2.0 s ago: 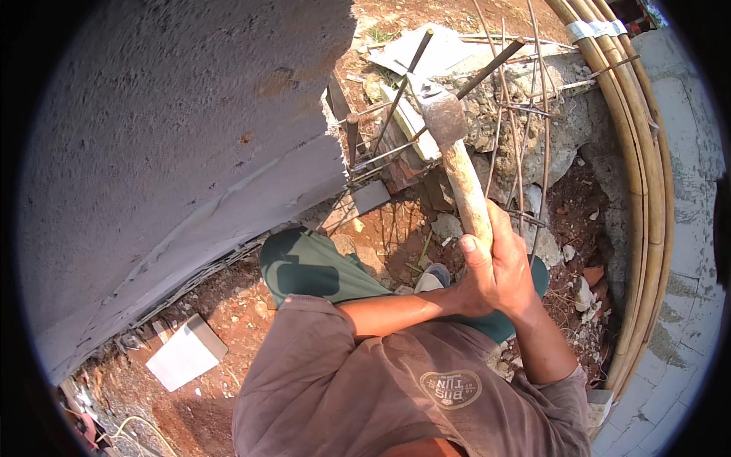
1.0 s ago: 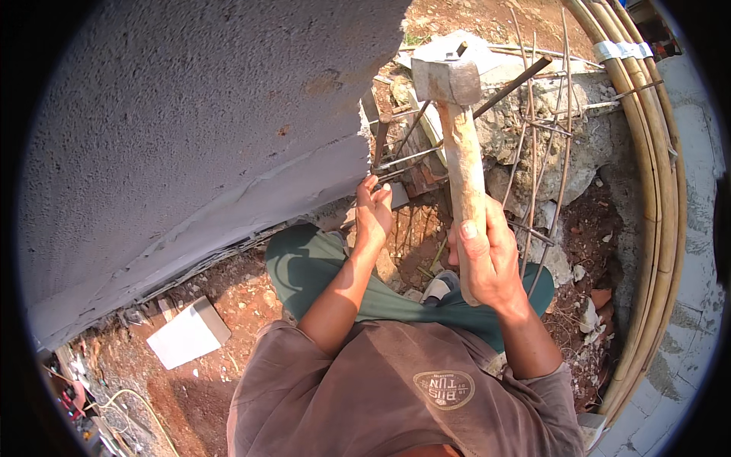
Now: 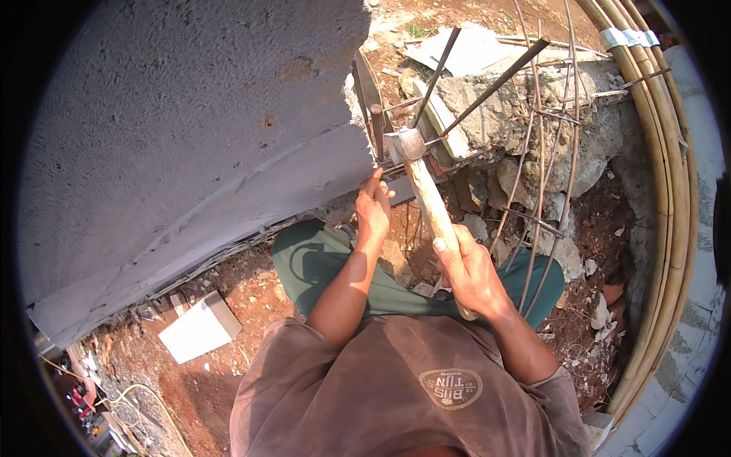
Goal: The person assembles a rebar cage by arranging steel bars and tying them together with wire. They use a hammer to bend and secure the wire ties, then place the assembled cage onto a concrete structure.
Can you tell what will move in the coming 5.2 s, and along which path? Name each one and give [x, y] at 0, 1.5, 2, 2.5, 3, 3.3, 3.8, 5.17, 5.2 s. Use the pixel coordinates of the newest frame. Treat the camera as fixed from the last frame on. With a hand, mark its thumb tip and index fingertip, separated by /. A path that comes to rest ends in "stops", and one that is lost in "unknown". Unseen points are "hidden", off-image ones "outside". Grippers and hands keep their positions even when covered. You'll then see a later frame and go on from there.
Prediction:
wooden-handled hatchet hammer: [431, 203] [445, 196] [443, 182] [452, 191] [421, 204] [473, 136] [447, 188] [422, 203] [425, 198]
right hand: [436, 246]/[442, 231] [444, 234]/[460, 228] [442, 244]/[445, 226] [432, 249]/[428, 247] [428, 238]/[431, 243] [450, 186]/[460, 183] [433, 247]/[431, 240] stops

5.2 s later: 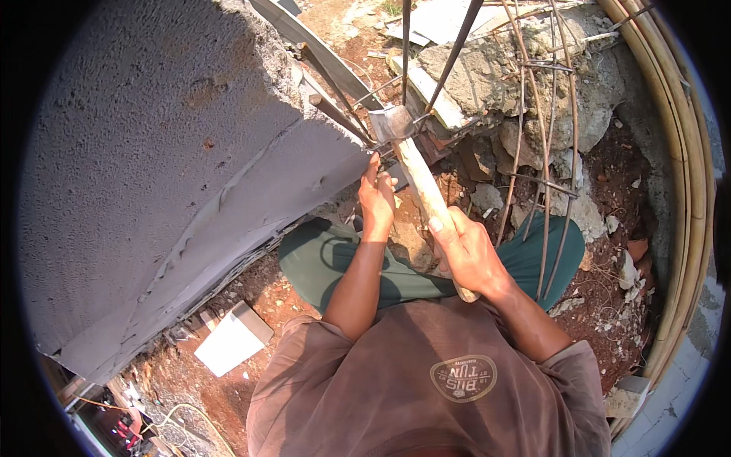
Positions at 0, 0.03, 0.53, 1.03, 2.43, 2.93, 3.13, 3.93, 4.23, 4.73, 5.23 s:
wooden-handled hatchet hammer: [421, 185] [423, 180] [444, 165] [421, 185] [441, 157] [421, 169] [441, 166] [418, 200] [417, 191] [394, 164] [400, 163]
right hand: [432, 227]/[435, 229] [435, 226]/[436, 227] [443, 219]/[435, 225] [428, 215]/[434, 220] [446, 224]/[438, 222] [429, 220]/[444, 205] [439, 200]/[453, 199] [425, 230]/[430, 236] [427, 225]/[431, 228] [402, 193]/[413, 199] [421, 223]/[422, 206]

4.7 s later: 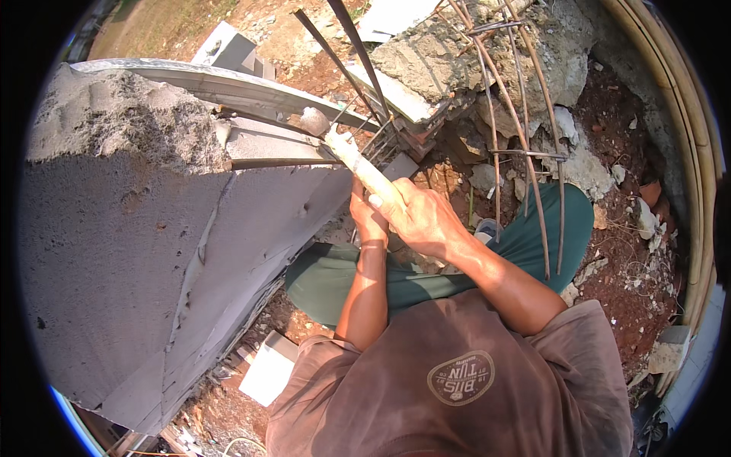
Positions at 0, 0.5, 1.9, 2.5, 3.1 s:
wooden-handled hatchet hammer: [365, 174] [360, 176] [627, 170] [648, 184] [648, 184]
wire-tied rebar cage: [520, 101] [520, 101] [508, 85] [481, 85] [455, 55]
left hand: [365, 185]/[365, 175] [367, 183]/[358, 172] [519, 168]/[508, 145] [454, 172]/[465, 139] [403, 117]/[397, 89]
right hand: [380, 200]/[397, 201] [393, 230]/[398, 210] [620, 163]/[628, 168] [486, 34]/[490, 29] [485, 9]/[492, 28]

